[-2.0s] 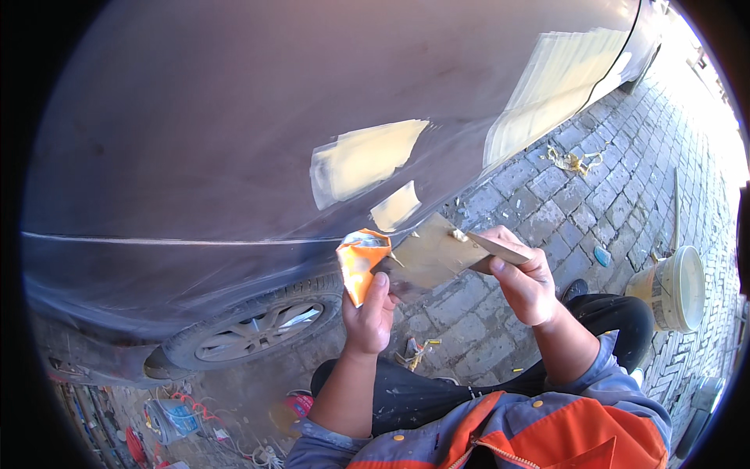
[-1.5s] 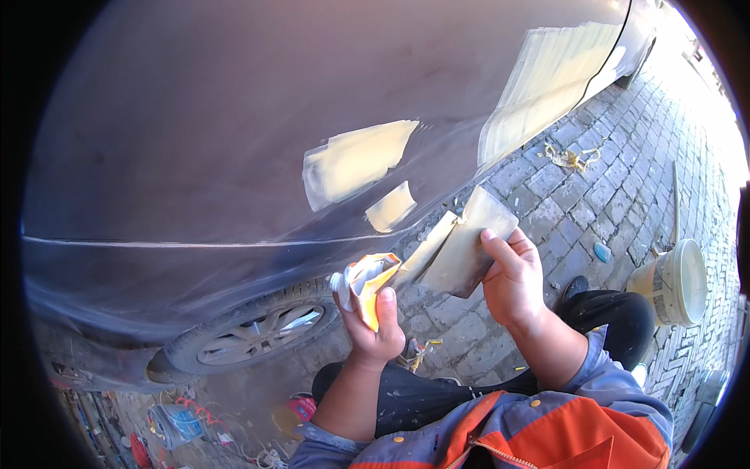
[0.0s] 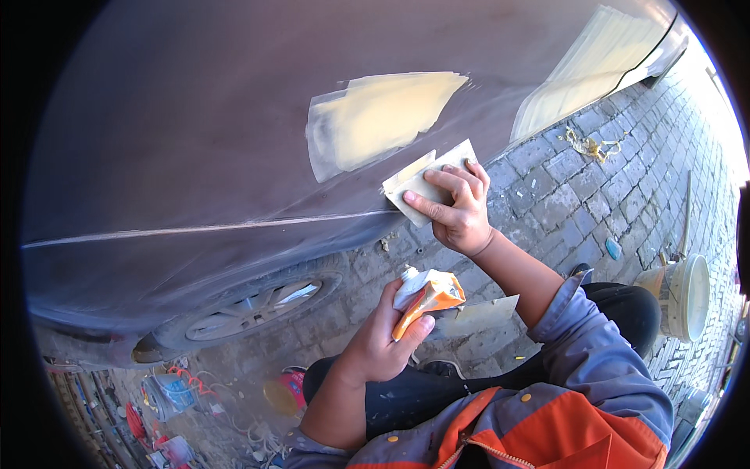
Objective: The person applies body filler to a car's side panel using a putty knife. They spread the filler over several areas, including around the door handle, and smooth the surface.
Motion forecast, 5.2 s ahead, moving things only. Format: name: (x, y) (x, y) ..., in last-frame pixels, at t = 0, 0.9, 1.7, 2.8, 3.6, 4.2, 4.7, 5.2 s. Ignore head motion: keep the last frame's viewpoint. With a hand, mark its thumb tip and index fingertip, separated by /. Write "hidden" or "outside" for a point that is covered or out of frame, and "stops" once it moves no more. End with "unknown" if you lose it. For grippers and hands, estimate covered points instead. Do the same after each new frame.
metal putty spreader with pale coated face: (429, 183) (439, 183) (424, 174) (442, 191) (433, 189) (436, 179) (431, 178) (448, 194)
right hand: (430, 206)/(405, 198) (441, 205)/(415, 198) (420, 200)/(395, 189) (444, 216)/(417, 204) (434, 210)/(407, 205) (436, 203)/(410, 190) (424, 199)/(400, 190) (452, 216)/(423, 210)

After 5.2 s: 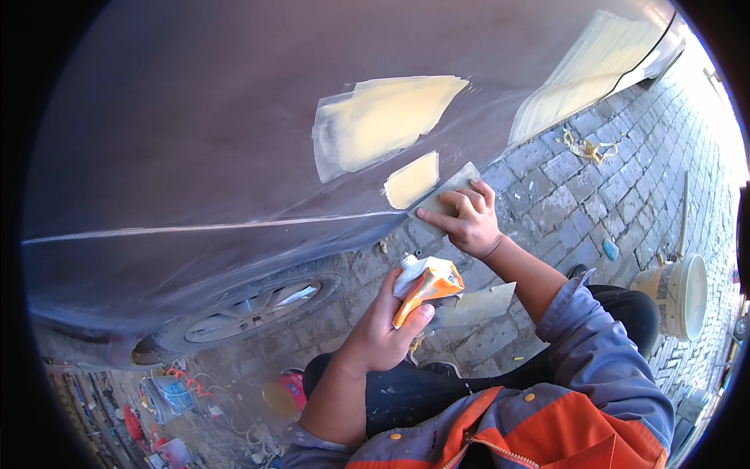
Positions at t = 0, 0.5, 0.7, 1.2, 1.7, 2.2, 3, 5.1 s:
metal putty spreader with pale coated face: (445, 197) (547, 213) (586, 270) (532, 313) (533, 280) (452, 175) hidden hidden
metal spreader blade smeared with filler: (475, 306) (445, 259) (462, 266) (446, 263) (406, 290) (365, 310) (311, 452) hidden
crumpled orange and white tube: (427, 284) (355, 268) (369, 261) (339, 298) (336, 328) (322, 341) (210, 468) hidden
brown rear car door: (322, 82) (322, 82) (322, 82) (322, 82) (322, 82) (322, 82) (322, 82) outside
left hand: (429, 308)/(416, 266) (377, 292)/(367, 250) (386, 288)/(380, 248) (371, 321)/(323, 276) (361, 342)/(319, 308) (344, 348)/(311, 334) outside/(196, 434) unknown
right hand: (449, 219)/(421, 213) (580, 230)/(566, 196) (598, 299)/(581, 235) (556, 310)/(548, 273) (573, 272)/(562, 234) (479, 153)/(445, 122) unknown

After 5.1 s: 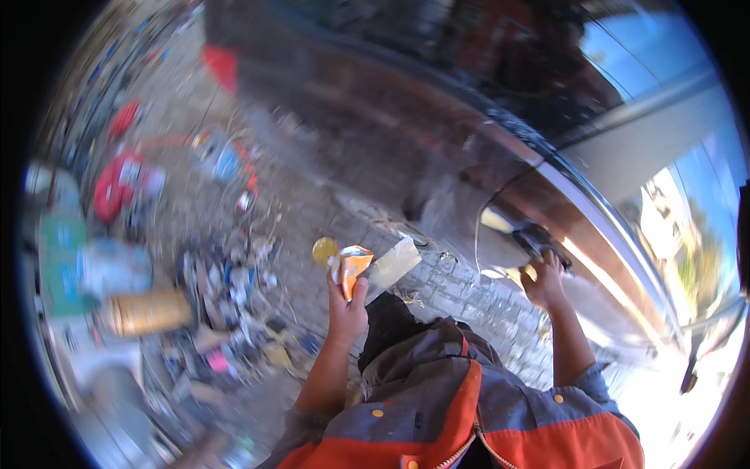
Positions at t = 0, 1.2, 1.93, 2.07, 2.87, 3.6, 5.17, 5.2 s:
metal putty spreader with pale coated face: hidden hidden (416, 424) (431, 428) (444, 422) (437, 428) (447, 422) (448, 422)
metal spreader blade smeared with filler: (391, 266) outside outside (620, 454) outside outside outside outside
crumpled orange and white tube: (350, 267) outside outside outside outside outside outside outside
brown rear car door: (604, 252) (577, 402) (559, 386) stops
left hand: (360, 281)/(343, 259) outside outside outside outside outside outside outside
right hand: (523, 275)/(527, 265) (430, 440)/(436, 433) (416, 426)/(424, 423) (419, 428)/(433, 431) (430, 416)/(453, 428) (423, 423)/(446, 433) (428, 420)/(458, 426) (428, 420)/(459, 427)

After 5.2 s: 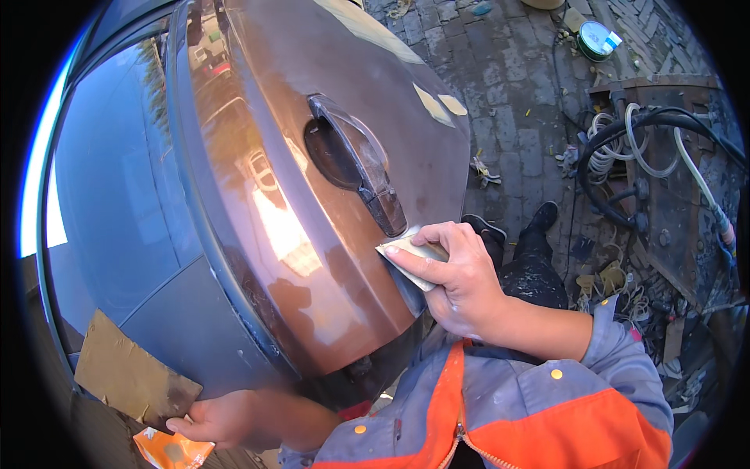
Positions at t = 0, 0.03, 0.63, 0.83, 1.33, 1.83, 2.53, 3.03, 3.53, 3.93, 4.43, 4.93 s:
metal putty spreader with pale coated face: (412, 258) (412, 256) (429, 274) (444, 292) (427, 242) (431, 255) (447, 239) (431, 223) (459, 255) (475, 254) (436, 207) (466, 239)
crumpled orange and white tube: (173, 450) (172, 450) (170, 445) (169, 445) (169, 447) (168, 446) (165, 445) (166, 448) (162, 444) (163, 441) (152, 439) (150, 434)
left hand: (167, 416)/(161, 419) (166, 418)/(161, 419) (167, 400)/(153, 424) (165, 401)/(152, 425) (161, 425)/(154, 420) (162, 415)/(155, 422) (160, 412)/(147, 424) (158, 423)/(155, 416) (155, 422)/(150, 414) (156, 417)/(149, 414) (156, 417)/(158, 407) (155, 416)/(153, 409)
right hand: (435, 275)/(391, 259) (433, 275)/(389, 259) (446, 297)/(399, 291) (454, 315)/(416, 317) (443, 267)/(400, 266) (447, 278)/(405, 278) (465, 267)/(426, 270) (454, 250)/(412, 259) (466, 282)/(436, 289) (477, 283)/(452, 283) (450, 240)/(416, 243) (469, 268)/(444, 271)

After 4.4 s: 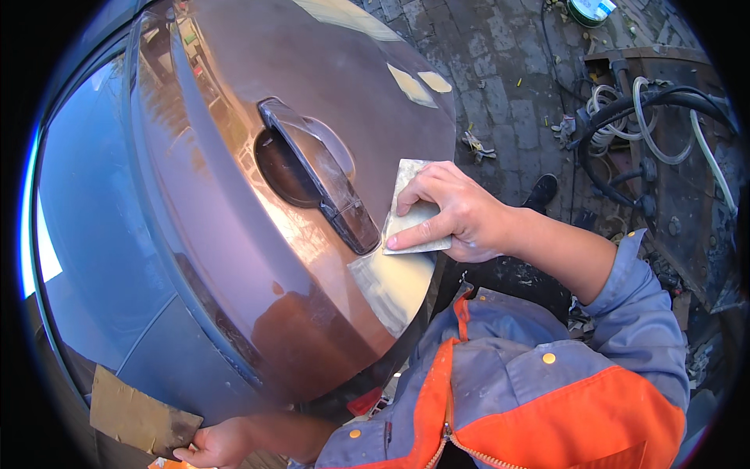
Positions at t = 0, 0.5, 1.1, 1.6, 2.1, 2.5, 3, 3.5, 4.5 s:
metal putty spreader with pale coated face: (417, 209) (454, 239) (456, 207) (418, 200) (452, 231) (496, 244) (476, 348) hidden outside
metal spreader blade smeared with filler: (138, 416) (138, 413) (137, 414) (139, 417) (136, 414) (132, 406) (152, 387) (184, 421) (184, 437)
crumpled orange and white tube: (171, 464) (168, 461) (177, 468) (174, 468) (166, 464) outside (193, 450) (182, 409) (186, 411)
left hand: (171, 444)/(171, 433) (169, 444)/(167, 436) (170, 446)/(168, 441) (172, 448)/(170, 437) (167, 445)/(166, 435) (170, 439)/(163, 444) (189, 430)/(170, 429) (193, 417)/(165, 397) (195, 419)/(168, 404)
right hand: (436, 241)/(396, 254) (460, 269)/(430, 280) (471, 224)/(436, 233) (432, 232)/(399, 239) (456, 261)/(431, 268) (497, 250)/(486, 243) (544, 355)/(538, 302) unknown

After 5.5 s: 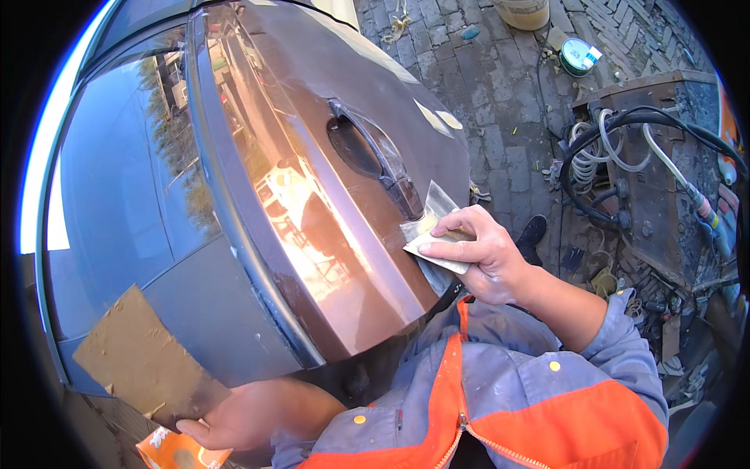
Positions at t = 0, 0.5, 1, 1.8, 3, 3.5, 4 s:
metal putty spreader with pale coated face: (439, 247) (430, 238) (438, 272) (431, 239) (445, 233) (435, 232) (466, 268)
metal spreader blade smeared with filler: (145, 358) (135, 396) (136, 392) (136, 384) (134, 378) (133, 386) (134, 385)
crumpled orange and white tube: (182, 451) (174, 450) (166, 448) (159, 443) hidden hidden hidden
left hand: (177, 427)/(155, 403) (168, 438)/(146, 423) (165, 427)/(145, 414) (161, 420)/(144, 408) (157, 417)/(143, 406) stops
right hand: (456, 262)/(422, 256) (448, 258)/(410, 237) (457, 290)/(417, 282) (447, 263)/(410, 249) (463, 259)/(429, 253) (459, 257)/(420, 253) (477, 298)/(453, 298)

